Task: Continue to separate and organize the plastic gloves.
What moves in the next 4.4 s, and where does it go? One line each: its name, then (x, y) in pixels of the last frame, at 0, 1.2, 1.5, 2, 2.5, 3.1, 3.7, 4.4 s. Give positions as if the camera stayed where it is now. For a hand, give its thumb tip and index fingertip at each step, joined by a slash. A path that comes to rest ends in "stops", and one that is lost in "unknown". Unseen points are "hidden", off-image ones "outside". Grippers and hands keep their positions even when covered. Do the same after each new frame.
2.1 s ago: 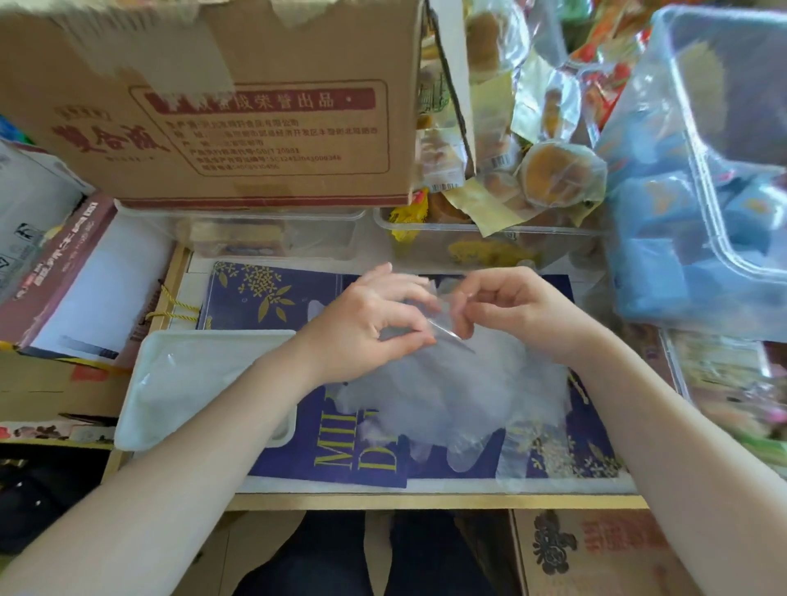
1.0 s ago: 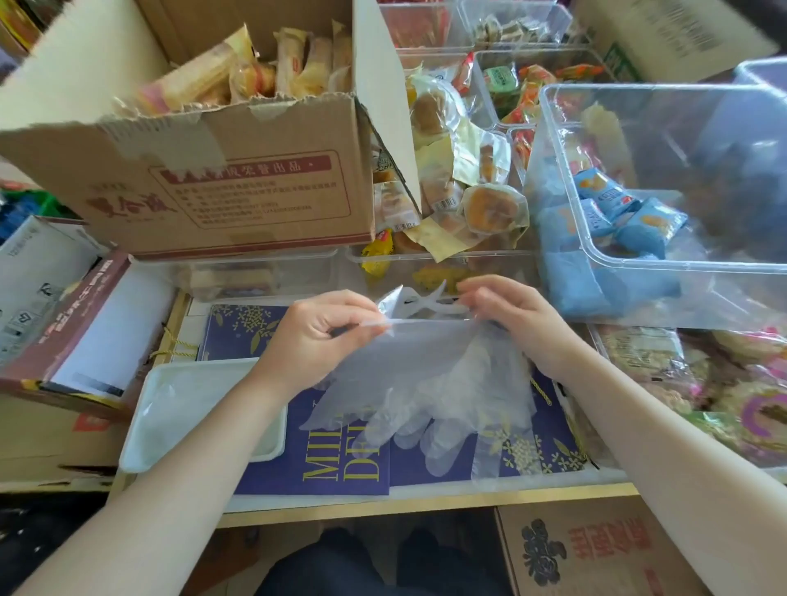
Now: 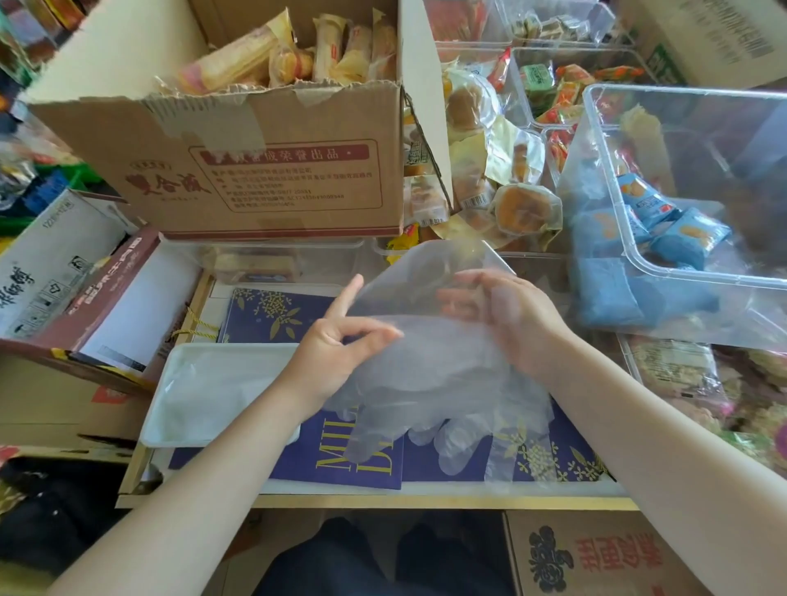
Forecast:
stack of clear plastic gloves: (406, 369) (328, 368) (307, 369) (279, 346) (298, 292) (337, 330) (343, 324) (372, 329)
clear plastic glove: (437, 289) (379, 362) (366, 357) (418, 329) (346, 321) (353, 332) (354, 326) (378, 329)
left hand: (399, 339)/(410, 338) (339, 296)/(333, 328) (319, 286)/(307, 326) (236, 270)/(253, 284) (285, 249)/(314, 249) (308, 264)/(351, 274) (318, 272)/(337, 281) (323, 344)/(323, 354)
right hand: (477, 284)/(452, 282) (408, 333)/(384, 301) (378, 306)/(371, 321) (457, 275)/(446, 282) (356, 275)/(346, 275) (394, 261)/(400, 278) (393, 277)/(398, 292) (415, 291)/(417, 294)

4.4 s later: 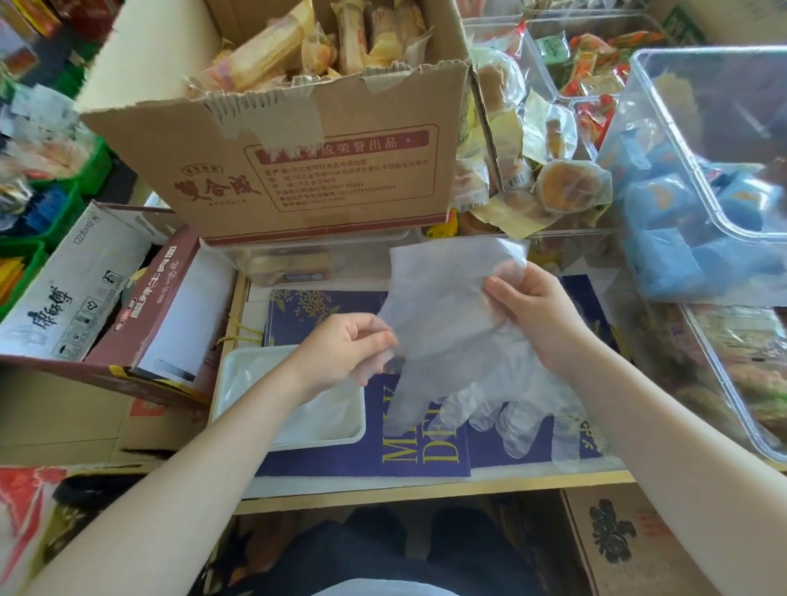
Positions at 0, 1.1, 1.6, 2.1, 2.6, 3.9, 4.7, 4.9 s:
stack of clear plastic gloves: (443, 320) (440, 378) (435, 366) (429, 311) (422, 332) (428, 348) (438, 392) (444, 390)
clear plastic glove: hidden (517, 346) (517, 349) (523, 364) (440, 334) (432, 353) hidden hidden
left hand: (393, 340)/(395, 349) (410, 310)/(414, 328) (395, 305)/(409, 318) (391, 250)/(411, 265) (432, 278)/(451, 294) (391, 305)/(394, 316) (415, 349)/(417, 363) (420, 353)/(421, 366)
right hand: (483, 278)/(487, 281) (545, 324)/(553, 304) (544, 315)/(546, 313) (494, 344)/(492, 348) (434, 276)/(445, 278) (503, 358)/(511, 362) (551, 349)/(548, 342) (537, 345)/(538, 347)

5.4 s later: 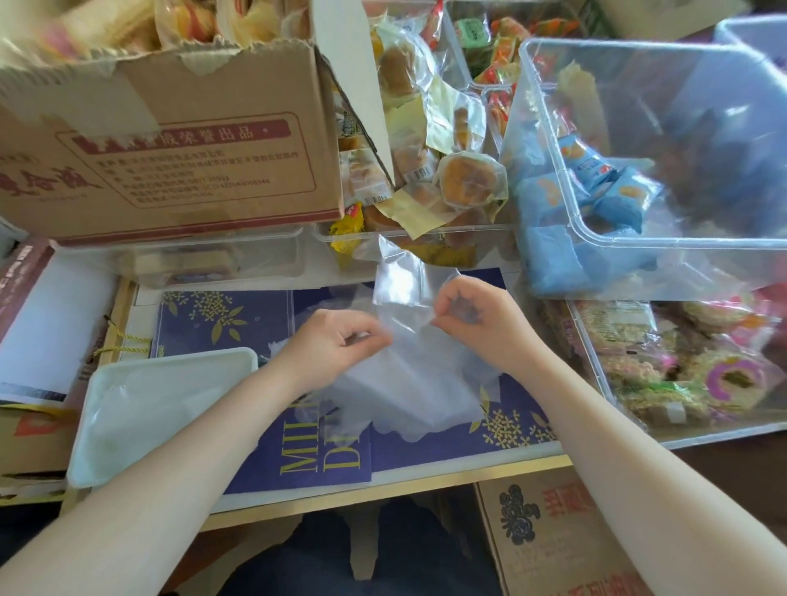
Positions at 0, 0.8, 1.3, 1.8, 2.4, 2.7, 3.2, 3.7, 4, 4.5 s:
stack of clear plastic gloves: (400, 375) (389, 359) (378, 377) (328, 376) (318, 298) (312, 272) (390, 320) (380, 329) (371, 341) (357, 342)
clear plastic glove: (412, 301) (392, 294) (415, 318) (420, 292) (406, 333) (407, 320) (401, 314) (398, 322) (384, 334) (367, 338)
left hand: (388, 337)/(395, 340) (355, 316)/(373, 311) (350, 331)/(369, 319) (306, 321)/(311, 336) (269, 234)/(276, 261) (268, 239)/(272, 263) (371, 279)/(387, 268) (353, 298)/(378, 295) (331, 304)/(361, 308) (307, 358)/(314, 366)
right hand: (430, 320)/(438, 313) (441, 309)/(414, 339) (465, 278)/(464, 280) (451, 251)/(444, 254) (410, 267)/(419, 285) (451, 255)/(446, 268) (420, 251)/(408, 257) (423, 263)/(435, 247) (409, 290)/(404, 297) (388, 293)/(386, 307)

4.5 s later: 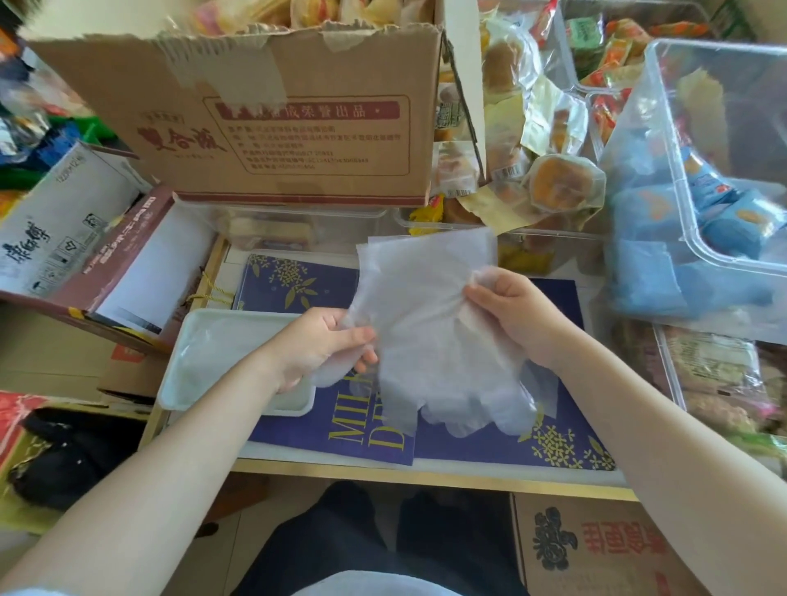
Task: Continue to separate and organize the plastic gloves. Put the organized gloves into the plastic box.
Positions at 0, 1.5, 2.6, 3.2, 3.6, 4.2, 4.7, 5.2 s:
stack of clear plastic gloves: (424, 326) (322, 288) (310, 343) (243, 354) (252, 361) (247, 370) (257, 364) (239, 354)
left hand: (375, 332)/(380, 341) (268, 219)/(335, 241) (320, 292)/(323, 293) (224, 339)/(217, 301) (237, 386)/(229, 353) (243, 389)/(257, 328) (246, 342)/(265, 324) (387, 310)/(391, 312)
right hand: (461, 283)/(457, 297) (426, 310)/(398, 310) (340, 307)/(359, 315) (314, 345)/(309, 356) (314, 338)/(323, 338) (284, 386)/(274, 342) (400, 352)/(402, 327) (509, 329)/(527, 308)

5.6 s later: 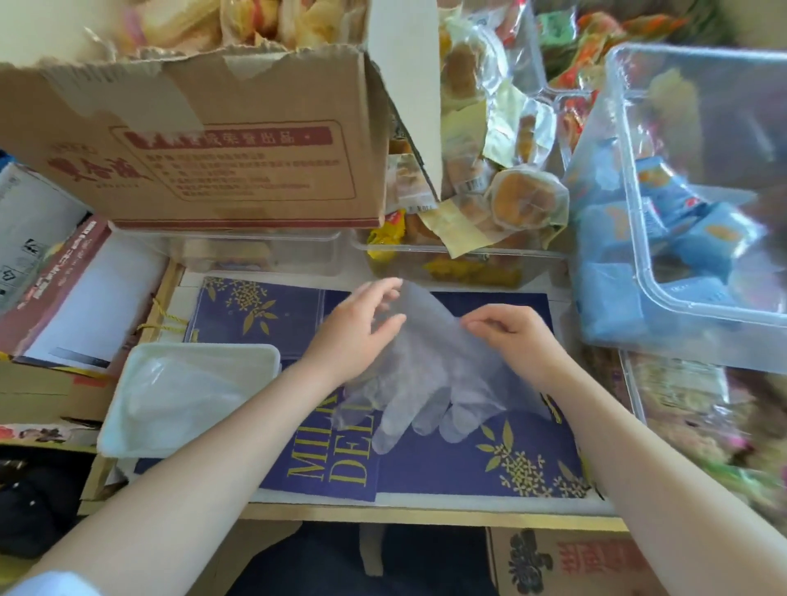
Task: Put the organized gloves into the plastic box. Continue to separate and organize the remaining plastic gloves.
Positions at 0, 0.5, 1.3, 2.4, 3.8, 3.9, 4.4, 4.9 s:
second stack of clear plastic gloves: (424, 356) (436, 344) (422, 320) (309, 351) (262, 297) (258, 300) (287, 379) (283, 366)
clear plastic glove: hidden hidden hidden hidden (358, 367) (376, 389) (307, 393) (295, 376)
left hand: (400, 312)/(402, 277) (407, 286)/(414, 302) (358, 220)/(415, 270) (261, 344)/(272, 352) (229, 249)/(252, 260) (223, 253)/(247, 261) (276, 324)/(307, 308) (269, 323)/(293, 314)
right hand: (468, 323)/(455, 323) (496, 304)/(491, 319) (481, 247)/(470, 258) (374, 350)/(359, 340) (389, 263)/(402, 285) (408, 266)/(419, 298) (313, 302)/(304, 314) (336, 297)/(320, 302)

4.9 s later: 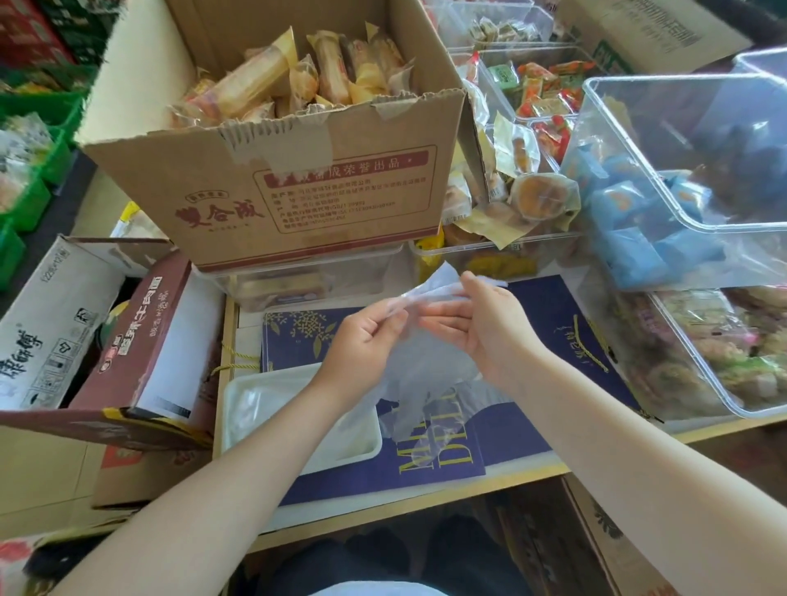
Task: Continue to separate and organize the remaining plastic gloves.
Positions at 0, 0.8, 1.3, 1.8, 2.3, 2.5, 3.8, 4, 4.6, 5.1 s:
second stack of clear plastic gloves: (424, 344) (453, 351) (469, 374) (410, 394) (398, 402) (402, 393) (484, 315) (476, 312) (480, 344) (489, 330)
clear plastic glove: (437, 350) (465, 353) (487, 371) hidden hidden hidden hidden hidden hidden hidden
clear plastic glove: hidden hidden hidden (464, 340) (461, 348) (469, 344) (536, 324) (528, 321) (501, 346) (493, 333)
left hand: (411, 309)/(427, 298) (437, 334)/(444, 332) (460, 335)/(460, 347) (372, 353)/(371, 372) (363, 348)/(364, 366) (365, 343)/(366, 365) (459, 261)/(480, 263) (464, 258)/(488, 281) (487, 295)/(498, 306) (466, 299)/(473, 294)
right hand: (459, 278)/(438, 288) (462, 311)/(467, 314) (471, 328)/(480, 327) (493, 362)/(499, 358) (493, 379)/(508, 375) (497, 363)/(502, 371) (535, 262)/(523, 258) (514, 268)/(507, 272) (493, 294)/(485, 232) (480, 292)/(507, 298)

